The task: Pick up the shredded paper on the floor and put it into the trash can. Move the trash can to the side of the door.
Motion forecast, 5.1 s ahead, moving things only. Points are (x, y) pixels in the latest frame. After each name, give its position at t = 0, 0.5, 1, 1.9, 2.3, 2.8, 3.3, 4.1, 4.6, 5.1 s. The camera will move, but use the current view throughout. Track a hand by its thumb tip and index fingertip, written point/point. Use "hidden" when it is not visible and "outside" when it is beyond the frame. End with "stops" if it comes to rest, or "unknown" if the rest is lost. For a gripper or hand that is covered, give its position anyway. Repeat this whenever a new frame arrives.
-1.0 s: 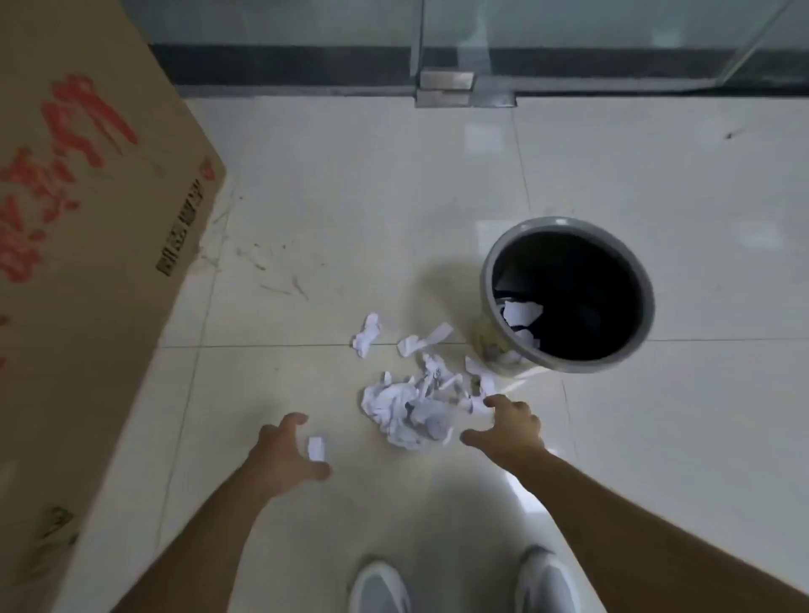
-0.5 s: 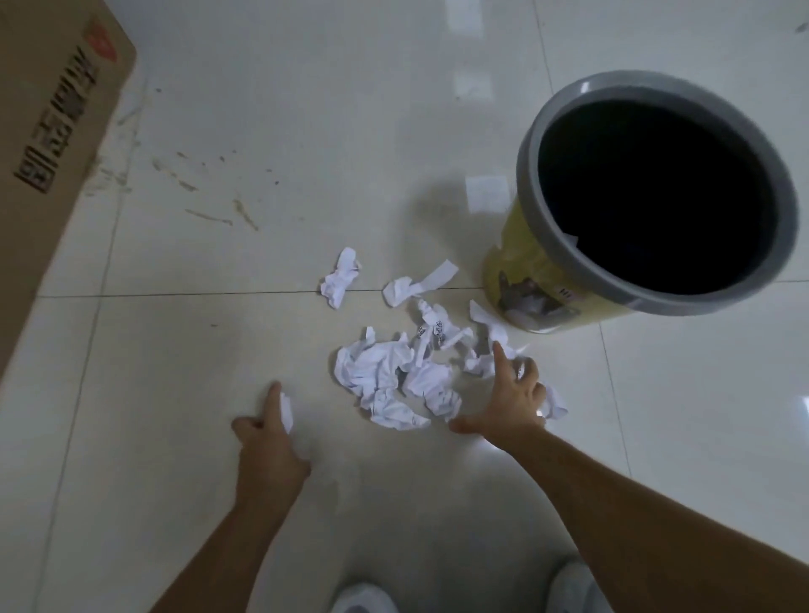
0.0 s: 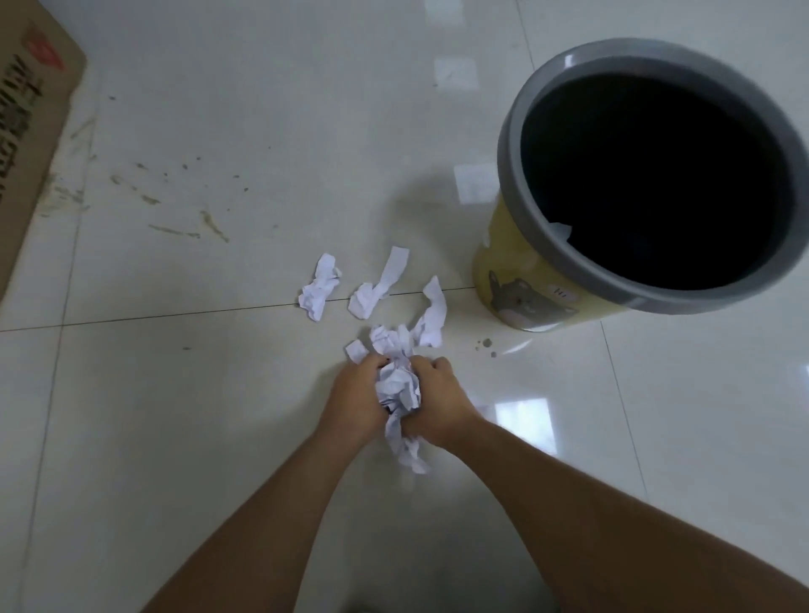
yellow trash can with gray rim: (638, 190) (638, 190) (638, 190) (638, 190) (638, 190) (638, 190) (638, 190) (638, 190) (638, 190) outside
large bunch of shredded white paper: (397, 383) (344, 262) (703, 25) (578, 241) (578, 241) (578, 241) (578, 241) (578, 241) (578, 241) hidden
small bunch of white paper strips: (375, 291) (375, 291) (375, 291) (375, 291) (375, 291) (426, 316) (393, 273) outside (625, 221) hidden
left hand: (393, 390)/(392, 374) (349, 292)/(341, 250) (707, 62)/(732, 5) (382, 162)/(346, 101) (333, 350)/(324, 254) (396, 354)/(422, 313) (379, 309)/(394, 269) (712, 183)/outside (567, 93)/(514, 23) outside
right hand: (390, 423)/(399, 370) (348, 316)/(354, 267) (748, 113)/(768, 43) (425, 124)/(446, 12) (444, 426)/(494, 343) (424, 364)/(439, 295) (378, 288)/(392, 261) (749, 112)/(801, 20) (790, 171)/outside outside

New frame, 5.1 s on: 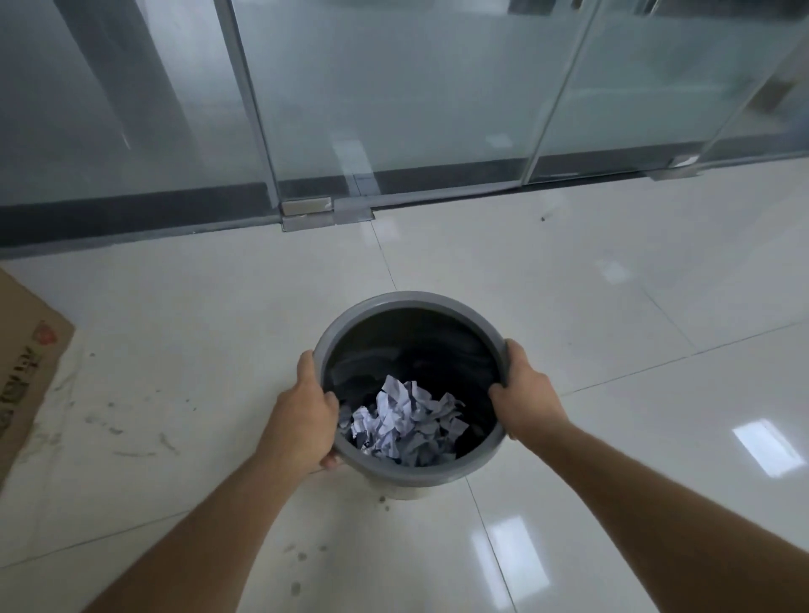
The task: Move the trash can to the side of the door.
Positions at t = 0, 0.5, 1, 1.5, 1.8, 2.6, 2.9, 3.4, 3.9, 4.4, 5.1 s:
yellow trash can with gray rim: (411, 392) hidden hidden hidden hidden hidden hidden hidden hidden outside (713, 245)

